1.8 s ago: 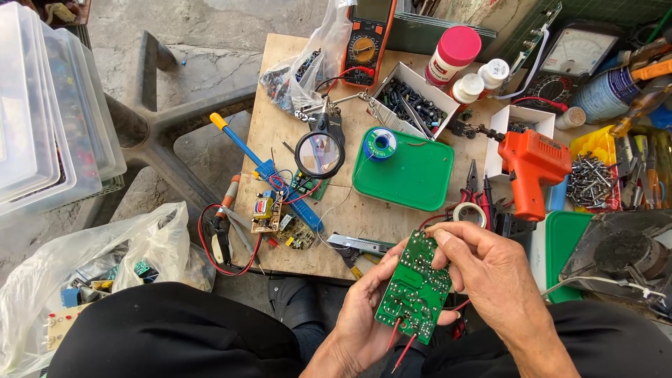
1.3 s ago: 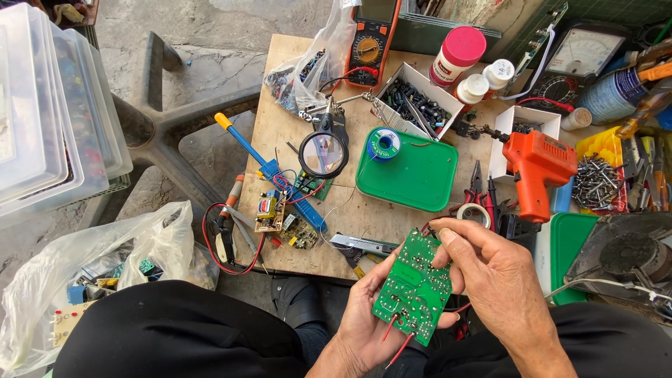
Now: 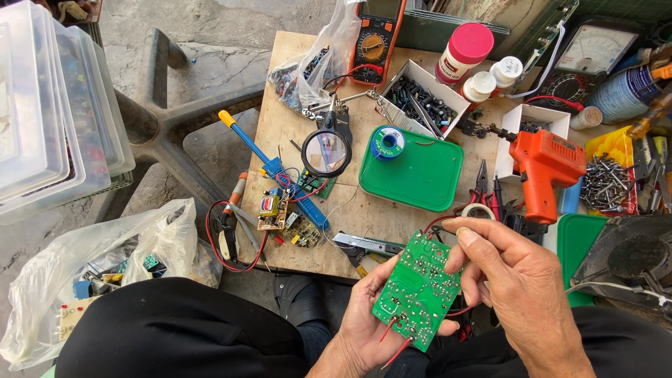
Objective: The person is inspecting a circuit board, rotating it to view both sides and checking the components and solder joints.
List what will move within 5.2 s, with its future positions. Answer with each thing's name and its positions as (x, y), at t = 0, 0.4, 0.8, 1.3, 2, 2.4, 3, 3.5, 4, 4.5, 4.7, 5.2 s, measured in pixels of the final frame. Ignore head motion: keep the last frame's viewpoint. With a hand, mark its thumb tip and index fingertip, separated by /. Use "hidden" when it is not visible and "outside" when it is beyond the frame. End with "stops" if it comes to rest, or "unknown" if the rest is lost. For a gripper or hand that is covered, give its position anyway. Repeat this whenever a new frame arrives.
green and yellow circuit board with wires: (419, 291) (419, 291) (419, 291) (419, 292) (419, 292) (420, 292) (419, 292) (419, 290) (421, 290) (418, 293) (416, 292) (408, 269)
left hand: (403, 260)/(436, 252) (403, 261)/(438, 253) (404, 258)/(440, 254) (405, 258)/(441, 254) (406, 259)/(438, 253) (406, 258)/(439, 253) (406, 260)/(437, 254) (406, 260)/(434, 251) (408, 261)/(432, 240) (406, 260)/(426, 241) (403, 262)/(420, 243) (403, 268)/(413, 244)
right hand: (462, 235)/(441, 227) (464, 236)/(442, 229) (463, 236)/(444, 229) (462, 237)/(443, 230) (459, 237)/(441, 229) (458, 237)/(438, 231) (454, 238)/(435, 233) (449, 243)/(431, 239) (443, 252)/(427, 241) (436, 257)/(421, 250) (431, 260)/(418, 252) (431, 256)/(423, 243)

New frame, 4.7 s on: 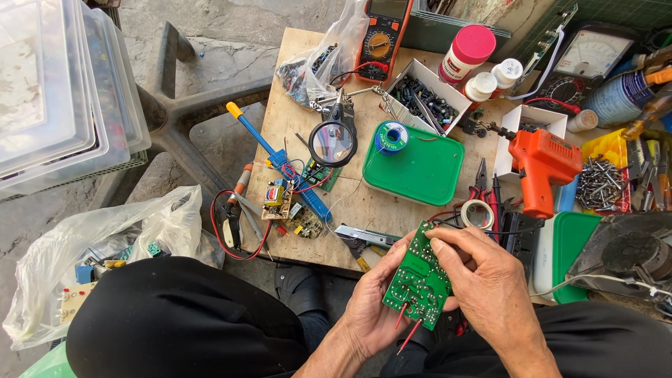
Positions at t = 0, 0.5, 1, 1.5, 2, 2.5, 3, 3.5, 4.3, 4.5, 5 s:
green and yellow circuit board with wires: (419, 277) (411, 255) (405, 242) (402, 241) stops
left hand: (406, 248)/(422, 231) (408, 252)/(417, 231) (411, 253)/(403, 223) (414, 259)/(400, 222) (415, 260)/(397, 222) (414, 259)/(396, 220) stops

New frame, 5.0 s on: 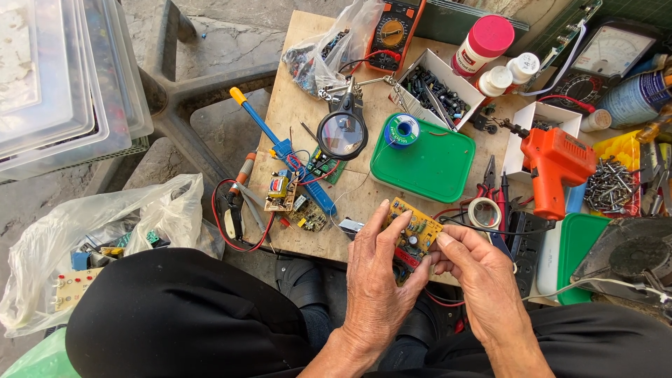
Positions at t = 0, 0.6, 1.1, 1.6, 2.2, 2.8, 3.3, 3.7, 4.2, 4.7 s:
green and yellow circuit board with wires: (408, 240) (407, 241) (408, 241) (407, 242) (408, 243) (407, 243) (407, 243) (409, 243) (415, 266) (416, 269)
left hand: (428, 258)/(406, 214) (427, 260)/(401, 213) (427, 259)/(400, 213) (426, 260)/(400, 213) (427, 261)/(399, 214) (429, 259)/(399, 213) (425, 262)/(410, 221) (420, 254)/(421, 224) (404, 239)/(420, 221) (400, 236)/(415, 222)
right hand: (442, 238)/(434, 233) (441, 239)/(434, 233) (441, 238)/(434, 232) (440, 239)/(434, 232) (440, 238)/(434, 232) (440, 238)/(434, 231) (440, 237)/(434, 232) (437, 240)/(430, 228) stops

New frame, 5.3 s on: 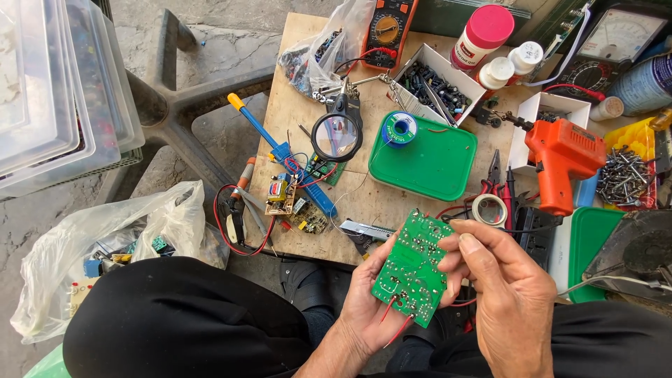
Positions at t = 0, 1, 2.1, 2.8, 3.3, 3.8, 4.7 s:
right hand: (466, 242)/(452, 226) (470, 242)/(454, 226) (448, 246)/(439, 229) (457, 244)/(447, 227) (455, 244)/(445, 227) (456, 244)/(445, 227) (446, 245)/(436, 229)

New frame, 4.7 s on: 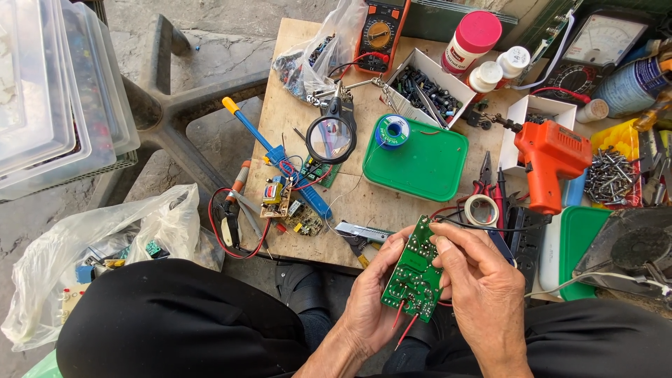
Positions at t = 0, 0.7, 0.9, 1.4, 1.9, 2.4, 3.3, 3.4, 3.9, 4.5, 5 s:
green and yellow circuit board with wires: (415, 273) (405, 243) (402, 239) (395, 236) (393, 250) (406, 255) (402, 254) stops
left hand: (402, 243)/(419, 228) (410, 256)/(405, 225) (414, 256)/(394, 220) (410, 256)/(389, 219) (412, 283)/(367, 216) (414, 282)/(386, 222) (403, 282)/(382, 220) (408, 279)/(383, 221) (408, 279)/(383, 221) (409, 279)/(382, 221) (418, 279)/(383, 224)
right hand: (439, 244)/(429, 228) (436, 242)/(428, 228) (434, 239)/(424, 226) (429, 238)/(423, 227) (429, 248)/(423, 238) (438, 251)/(432, 245) (431, 247)/(426, 240) stops

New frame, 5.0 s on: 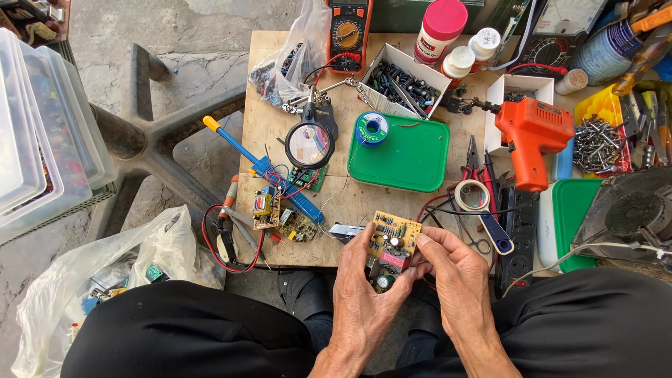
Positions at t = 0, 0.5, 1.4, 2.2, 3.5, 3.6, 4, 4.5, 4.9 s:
left hand: (412, 272)/(371, 223) (411, 273)/(370, 223) (406, 275)/(367, 223) (405, 274)/(366, 223) (408, 272)/(365, 223) (409, 273)/(367, 223) (403, 272)/(364, 223) (407, 272)/(368, 227) (391, 260)/(386, 231)

